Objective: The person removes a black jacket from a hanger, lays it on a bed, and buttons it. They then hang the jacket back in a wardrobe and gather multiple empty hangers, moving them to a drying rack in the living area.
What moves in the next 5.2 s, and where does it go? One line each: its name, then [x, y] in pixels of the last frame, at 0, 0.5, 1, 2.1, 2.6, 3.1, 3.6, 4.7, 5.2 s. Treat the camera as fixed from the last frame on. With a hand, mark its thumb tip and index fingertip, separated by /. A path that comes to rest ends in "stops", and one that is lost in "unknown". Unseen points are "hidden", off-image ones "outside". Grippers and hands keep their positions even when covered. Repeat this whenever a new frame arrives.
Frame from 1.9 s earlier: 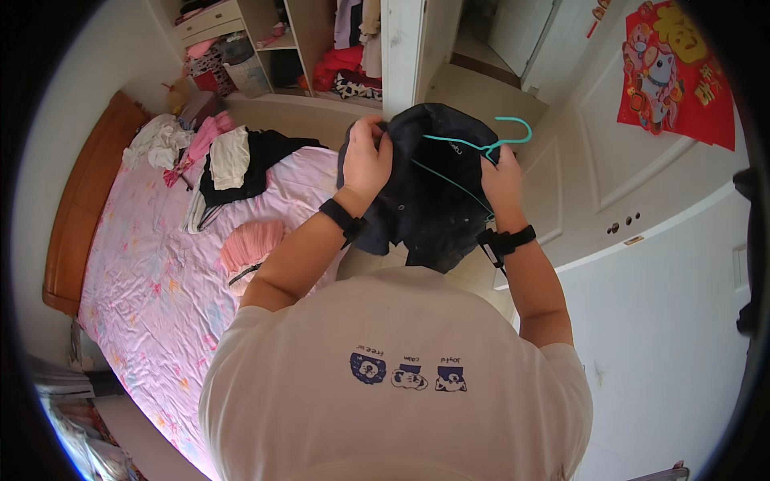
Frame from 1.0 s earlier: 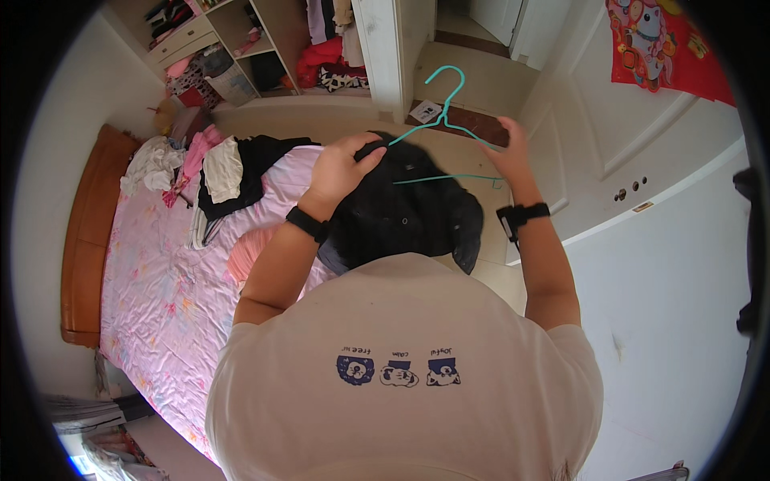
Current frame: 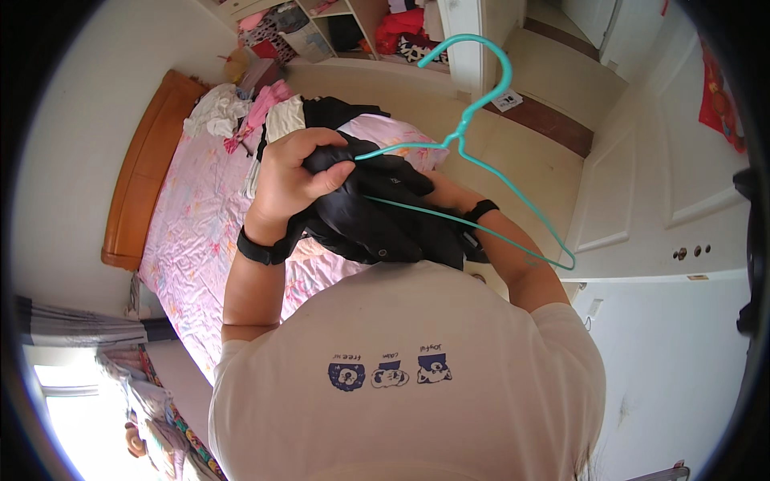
black quilted jacket: [385, 216] [409, 184] [419, 156] [408, 168] [408, 155] [414, 152] [425, 156] [441, 175] [423, 157]
teal clothes hanger: [451, 178] [395, 129] [421, 71] [364, 54] [402, 57] [411, 57] [376, 58] [413, 93] [369, 72]
left hand: [346, 167]/[337, 144] [325, 139]/[316, 130] [366, 96]/[356, 89] [400, 102]/[389, 96] [320, 108]/[298, 101] [378, 83]/[362, 70] [328, 56]/[314, 52] [390, 93]/[378, 88] [341, 75]/[332, 73]
right hand: [421, 199]/[409, 176] [508, 110]/[508, 99] [449, 82]/[459, 72] [497, 85]/[529, 97] [523, 106]/[553, 124] [506, 118]/[527, 131] [561, 107]/[569, 121] [435, 81]/[455, 72] [503, 87]/[522, 70]

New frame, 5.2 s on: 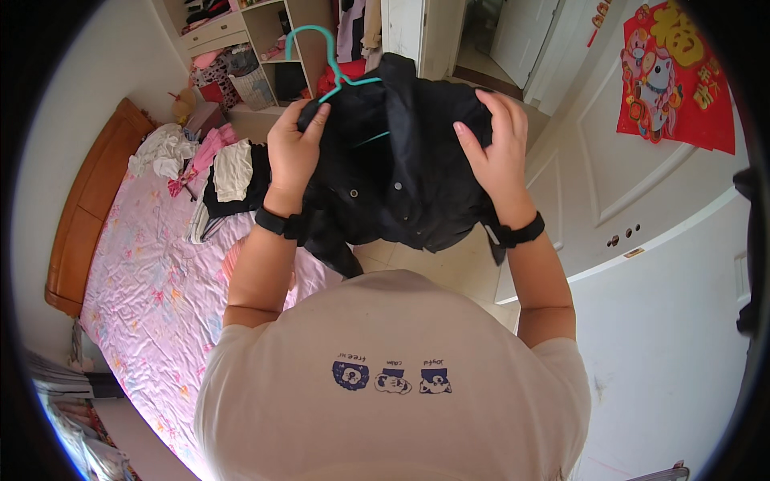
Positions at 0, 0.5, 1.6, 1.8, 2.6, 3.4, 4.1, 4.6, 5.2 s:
black quilted jacket: [395, 180] [373, 191] [407, 143] [425, 140] [435, 152] [400, 163] [398, 104] [430, 86] [430, 65]
teal clothes hanger: [354, 106] [392, 104] [439, 48] [460, 33] [459, 44] [444, 65] outside outside outside
left hand: [326, 107]/[314, 105] [328, 119]/[299, 106] [364, 132]/[363, 120] [404, 181]/[397, 162] [413, 156]/[403, 154] [299, 99]/[315, 100] [335, 186]/[340, 189] [355, 187]/[375, 185] [377, 198]/[376, 191]
right hand: [462, 121]/[477, 107] [460, 133]/[472, 140] [502, 87]/[502, 92] [519, 72]/[516, 78] [530, 89]/[527, 95] [505, 104]/[502, 109] [563, 42]/[560, 36] [605, 1]/outside [641, 20]/[629, 12]

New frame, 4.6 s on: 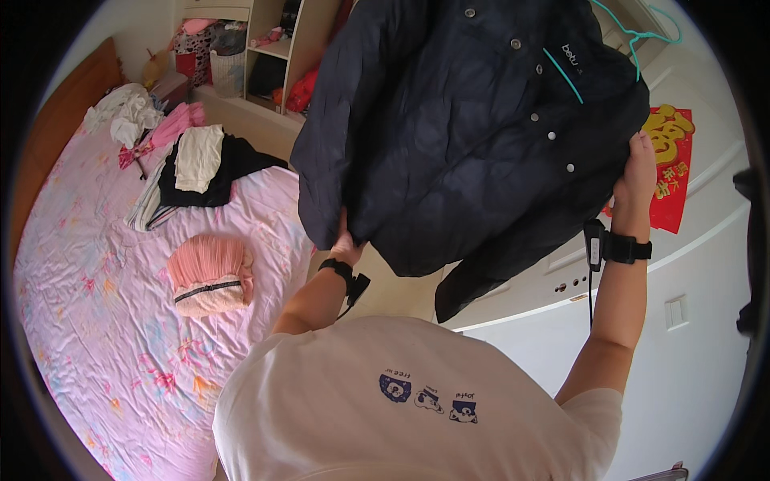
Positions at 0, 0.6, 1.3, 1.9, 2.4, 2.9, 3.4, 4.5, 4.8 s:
black quilted jacket: [463, 138] [471, 121] [429, 139] [318, 132] [218, 301] [142, 380] [165, 397] [171, 401] [170, 400]
teal clothes hanger: [605, 54] [631, 73] [610, 67] [551, 11] [291, 25] [46, 264] hidden hidden hidden
left hand: [341, 208]/[355, 209] [357, 223]/[355, 215] [277, 202]/[288, 196] unknown
right hand: [630, 128]/[622, 121] [650, 151]/[643, 142] [629, 149]/[627, 132] [534, 91]/[530, 76] [349, 91]/[336, 81] [53, 231]/[52, 208] [218, 376]/[225, 377] [228, 418]/[237, 419] [228, 418]/[237, 418]

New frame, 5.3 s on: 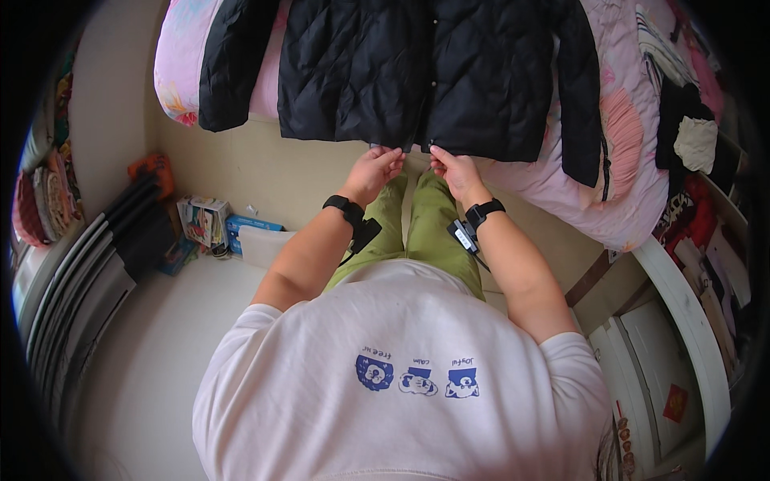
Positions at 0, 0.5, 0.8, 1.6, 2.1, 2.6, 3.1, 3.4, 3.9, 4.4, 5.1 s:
black quilted jacket: [419, 60] [419, 63] [419, 62] [422, 24] [423, 30] [430, 32] [425, 36] [423, 41] [426, 40] stops
left hand: [395, 148]/[395, 152] [419, 143]/[422, 152] [419, 143]/[422, 155] [409, 134]/[401, 136] [305, 106]/[305, 110] [330, 56]/[321, 55] [433, 61]/[405, 59] [430, 73]/[407, 72] [431, 66]/[411, 62] [425, 65]/[422, 66] [423, 66]/[415, 66]
right hand: [432, 148]/[432, 152] [436, 148]/[435, 153] [432, 146]/[432, 152] [422, 151]/[431, 166] [516, 82]/[537, 84] [524, 84]/[538, 84] [452, 60]/[462, 62] [444, 76]/[451, 77] [455, 71]/[471, 57] [454, 70]/[461, 62] [451, 72]/[456, 64]

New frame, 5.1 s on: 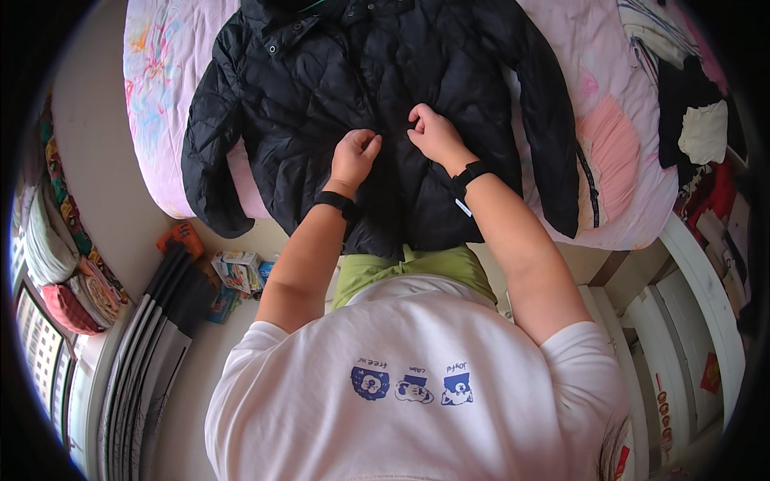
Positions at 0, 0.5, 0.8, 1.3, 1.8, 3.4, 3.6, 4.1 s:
black quilted jacket: [379, 102] [381, 102] [382, 101] [381, 109] [381, 117] [374, 128] [375, 123] [376, 110]
teal clothes hanger: [313, 5] [316, 3] [316, 5] hidden hidden [305, 5] outside outside
left hand: [379, 138]/[373, 137] [389, 129]/[383, 128] [390, 122]/[386, 123] [398, 190]/[379, 185] [404, 203]/[385, 206] [402, 192]/[391, 196] [405, 186]/[399, 190] [414, 170]/[397, 172]
right hand: [410, 132]/[413, 121] [409, 131]/[413, 120] [409, 129]/[413, 119] [429, 160]/[430, 155] [424, 186]/[434, 174] [423, 172]/[424, 168] [425, 171]/[424, 168] [432, 169]/[427, 168]

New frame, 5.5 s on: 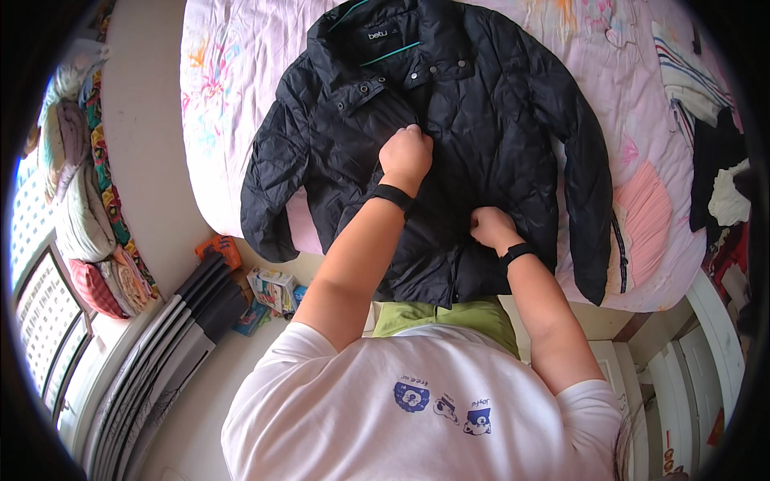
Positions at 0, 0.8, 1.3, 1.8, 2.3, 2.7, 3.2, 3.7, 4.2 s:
left hand: [425, 136]/[415, 141] [424, 138]/[414, 142] [431, 139]/[421, 141] [433, 139]/[425, 138] [422, 137]/[410, 138] [420, 143]/[411, 142] [430, 142]/[429, 139] [408, 153]/[400, 159] [317, 94]/[282, 87]

